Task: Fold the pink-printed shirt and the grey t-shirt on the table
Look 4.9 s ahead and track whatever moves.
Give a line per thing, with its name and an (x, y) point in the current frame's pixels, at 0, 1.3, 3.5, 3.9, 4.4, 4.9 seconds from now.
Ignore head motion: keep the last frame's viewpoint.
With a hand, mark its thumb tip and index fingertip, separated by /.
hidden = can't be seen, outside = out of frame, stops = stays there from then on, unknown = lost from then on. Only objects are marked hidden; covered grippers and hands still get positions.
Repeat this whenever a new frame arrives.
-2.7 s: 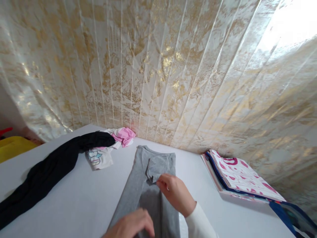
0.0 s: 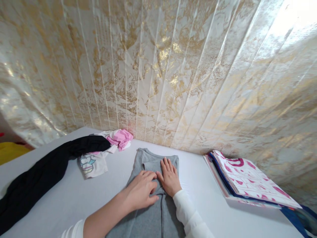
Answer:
grey t-shirt: (155, 197) (152, 187) (158, 187) (159, 188) (156, 187) (155, 190)
left hand: (157, 196)/(153, 195) (147, 148)/(147, 146) (162, 172)/(168, 168) (157, 184)/(159, 184) (151, 183)/(155, 185) (154, 185)/(157, 183)
right hand: (158, 172)/(162, 161) (154, 160)/(154, 156) unknown

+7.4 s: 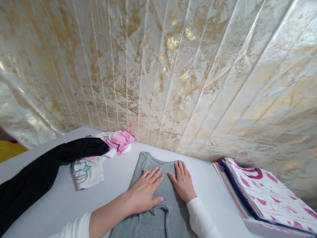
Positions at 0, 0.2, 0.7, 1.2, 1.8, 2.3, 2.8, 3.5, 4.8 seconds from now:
grey t-shirt: (158, 204) (158, 204) (158, 204) (158, 204) (158, 204) (158, 204) (156, 209) (160, 185) (161, 183)
left hand: (161, 200)/(165, 177) (161, 195)/(164, 176) (153, 174)/(155, 162) (146, 204)/(151, 183) outside/(141, 235) unknown
right hand: (170, 174)/(176, 163) (171, 173)/(176, 163) (158, 178)/(164, 166) (162, 190)/(163, 175) outside unknown

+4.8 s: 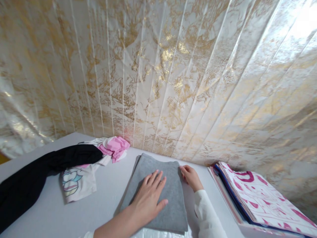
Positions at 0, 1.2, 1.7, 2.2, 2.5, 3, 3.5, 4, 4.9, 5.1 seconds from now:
grey t-shirt: (158, 190) (155, 187) (153, 188) (150, 191) (151, 191) (151, 192) (152, 192) (151, 194) (154, 191) (155, 191)
left hand: (166, 203)/(168, 181) (184, 214)/(189, 212) (127, 191)/(129, 190) (130, 186)/(130, 198) (132, 190)/(130, 198) (132, 190)/(127, 199) (128, 191)/(125, 199) (132, 205)/(143, 186) (149, 181)/(149, 168) (152, 195)/(149, 176)
right hand: (180, 167)/(181, 171) (183, 165)/(179, 162) (145, 152)/(146, 153) (143, 151)/(146, 153) (142, 153)/(146, 156) (141, 153)/(146, 159) (142, 152)/(141, 152) (139, 154)/(140, 154) (153, 188)/(160, 174) (161, 183)/(162, 172)

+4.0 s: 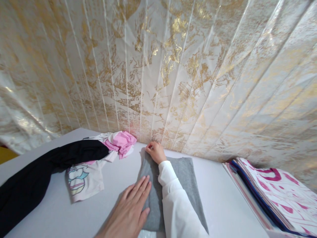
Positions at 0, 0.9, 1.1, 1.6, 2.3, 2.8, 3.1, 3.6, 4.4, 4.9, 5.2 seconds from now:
grey t-shirt: (161, 192) (165, 189) (167, 190) (177, 192) (176, 202) (178, 205) (177, 203) (178, 201) (171, 207) outside outside
left hand: (143, 205)/(154, 185) (159, 178)/(158, 164) (164, 193)/(159, 173) (145, 193)/(157, 189) (134, 214)/(139, 228) (133, 232)/(148, 235) (133, 223)/(145, 230) (136, 220)/(144, 229) (136, 186)/(151, 175) (160, 169)/(155, 162) (163, 177)/(157, 162)
right hand: (147, 149)/(147, 149) (164, 187)/(170, 171) (173, 181)/(173, 168) (174, 211)/(171, 191) outside/(184, 224) outside/(199, 231) outside/(205, 230) outside/(178, 214) (174, 228)/(168, 229) (258, 221)/(219, 204) (218, 203)/(212, 192)

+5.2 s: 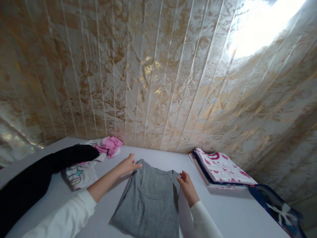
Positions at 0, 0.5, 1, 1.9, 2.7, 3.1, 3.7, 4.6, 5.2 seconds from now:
grey t-shirt: (151, 200) (149, 197) (142, 180) (147, 176) (149, 175) (149, 175) (147, 176) (148, 177) (145, 183)
left hand: (143, 164)/(139, 156) (121, 215)/(129, 201) (144, 232)/(154, 229) (117, 182)/(122, 185) (124, 190)/(123, 191) (123, 185)/(127, 185) (116, 185)/(120, 188) (119, 187)/(125, 190) outside/(158, 212)
right hand: (177, 174)/(177, 171) (152, 167)/(150, 164) (141, 179)/(133, 174) (163, 199)/(159, 202) (154, 198)/(145, 197) (147, 183)/(143, 186) (148, 198)/(141, 195) (163, 195)/(156, 194) (163, 180)/(160, 172)

